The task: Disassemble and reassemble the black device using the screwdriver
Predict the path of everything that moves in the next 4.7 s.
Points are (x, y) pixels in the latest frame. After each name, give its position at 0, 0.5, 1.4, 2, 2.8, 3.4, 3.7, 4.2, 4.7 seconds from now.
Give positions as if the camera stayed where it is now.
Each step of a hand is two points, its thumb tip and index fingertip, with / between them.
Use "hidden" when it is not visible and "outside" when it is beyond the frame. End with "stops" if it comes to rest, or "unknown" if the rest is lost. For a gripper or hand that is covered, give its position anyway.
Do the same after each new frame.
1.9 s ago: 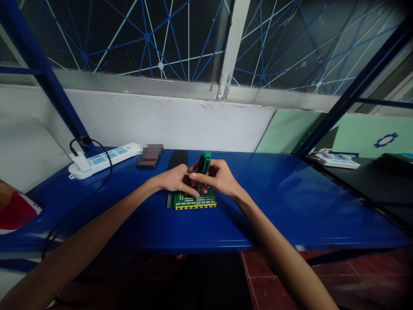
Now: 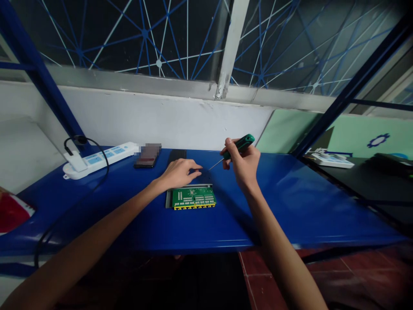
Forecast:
green-handled screwdriver: (232, 152) (184, 154) (183, 160) stops
left hand: (201, 174)/(203, 169) (182, 179)/(186, 178) (181, 186)/(182, 183) (180, 186)/(181, 184) (181, 187)/(182, 183) stops
right hand: (228, 139)/(227, 148) (173, 150)/(186, 160) (169, 160)/(183, 167) (171, 165)/(182, 163) (171, 166)/(174, 163) stops

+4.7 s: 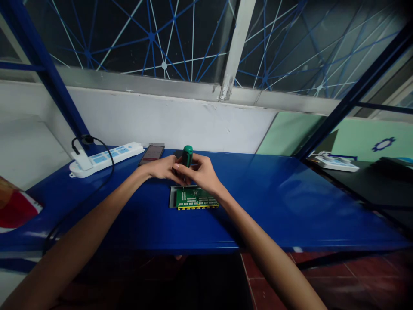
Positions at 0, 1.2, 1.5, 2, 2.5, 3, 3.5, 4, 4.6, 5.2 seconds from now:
green-handled screwdriver: (187, 161) (188, 163) (188, 162) (187, 161) (190, 161) (197, 158) (194, 159) (192, 160) (185, 163) (197, 154)
left hand: (184, 185)/(187, 182) (183, 189)/(185, 182) (182, 188)/(186, 180) (184, 189)/(190, 177) (187, 189)/(186, 182) (182, 190)/(185, 186) (181, 191)/(183, 189) (181, 192)/(183, 190) (184, 189)/(188, 183) (184, 192)/(185, 190)
right hand: (175, 166)/(177, 166) (175, 167)/(176, 167) (175, 167)/(175, 165) (175, 166)/(176, 164) (178, 162)/(179, 163) (188, 153)/(189, 156) (182, 157)/(184, 161) (181, 159)/(182, 164) (175, 168)/(176, 164) (188, 155)/(189, 156)

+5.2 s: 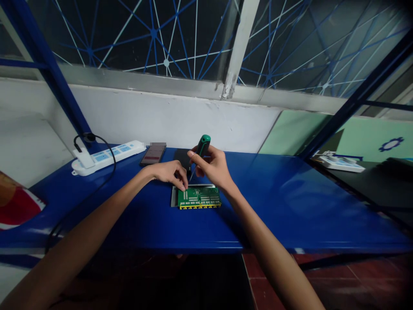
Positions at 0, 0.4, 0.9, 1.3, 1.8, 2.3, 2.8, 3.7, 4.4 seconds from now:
green-handled screwdriver: (200, 153) (217, 148) (226, 144) (230, 164) (224, 170) (224, 173) (235, 191) stops
green circuit board with yellow ports: (199, 198) (199, 198) (199, 198) (199, 198) (199, 198) (199, 198) (200, 197) (205, 160) (204, 159)
left hand: (186, 191)/(187, 189) (190, 191)/(187, 191) (189, 186)/(186, 186) (210, 177)/(205, 177) (206, 162)/(197, 167) (188, 186)/(180, 187) (179, 211)/(178, 194) (191, 170)/(189, 149) (190, 168)/(189, 150)
right hand: (190, 154)/(192, 155) (206, 145)/(207, 148) (218, 143)/(218, 146) (222, 160)/(225, 160) (219, 170)/(224, 167) (222, 169)/(232, 172) (211, 209)/(220, 191) (217, 168)/(223, 154) (213, 169)/(222, 152)

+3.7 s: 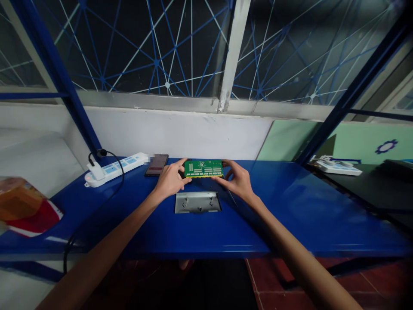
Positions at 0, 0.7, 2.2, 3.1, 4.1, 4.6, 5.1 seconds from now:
green circuit board with yellow ports: (203, 169) (203, 168) (197, 172) (199, 170) (201, 171) (201, 183) (199, 203)
left hand: (191, 179)/(189, 159) (190, 177)/(189, 160) (187, 164)/(180, 174) (184, 163)/(183, 171) (187, 178)/(190, 156) (187, 194)/(189, 176) (187, 219)/(188, 196)
right hand: (214, 175)/(220, 163) (211, 177)/(219, 161) (215, 170)/(218, 182) (217, 168)/(217, 176) (213, 180)/(216, 163) (215, 191)/(216, 176) (215, 216)/(220, 199)

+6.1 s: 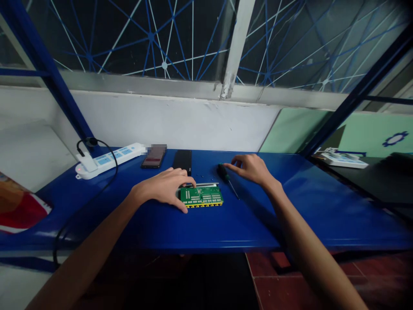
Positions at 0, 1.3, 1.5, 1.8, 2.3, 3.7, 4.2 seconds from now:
green-handled screwdriver: (225, 176) (234, 154) (232, 155) (230, 157) (231, 154) (228, 161) (228, 161)
left hand: (189, 211)/(195, 188) (197, 183)/(197, 187) (197, 184)/(197, 188) (196, 184)/(196, 188) (197, 183)/(196, 187) (199, 186)/(199, 186) (199, 186)/(199, 186)
right hand: (224, 165)/(231, 167) (236, 146)/(236, 147) (235, 147)/(236, 149) (232, 148)/(235, 150) (234, 145)/(238, 148) (230, 152)/(234, 153) (230, 153)/(234, 153)

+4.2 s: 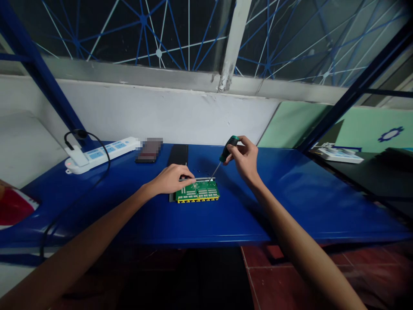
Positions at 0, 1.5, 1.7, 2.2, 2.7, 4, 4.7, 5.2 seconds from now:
green-handled screwdriver: (225, 154) (225, 155) (224, 155) (220, 156) (218, 152) (221, 150) (221, 148) (215, 153)
left hand: (195, 180)/(196, 180) (196, 182)/(196, 181) (196, 182)/(196, 181) (196, 181)/(196, 180) (203, 197)/(206, 177) (206, 204)/(210, 182) stops
right hand: (227, 146)/(231, 146) (220, 152)/(226, 142) (220, 152)/(222, 138) (219, 153)/(219, 136) (216, 154)/(220, 132) (217, 152)/(223, 132) (215, 148)/(217, 129) (211, 150)/(214, 132)

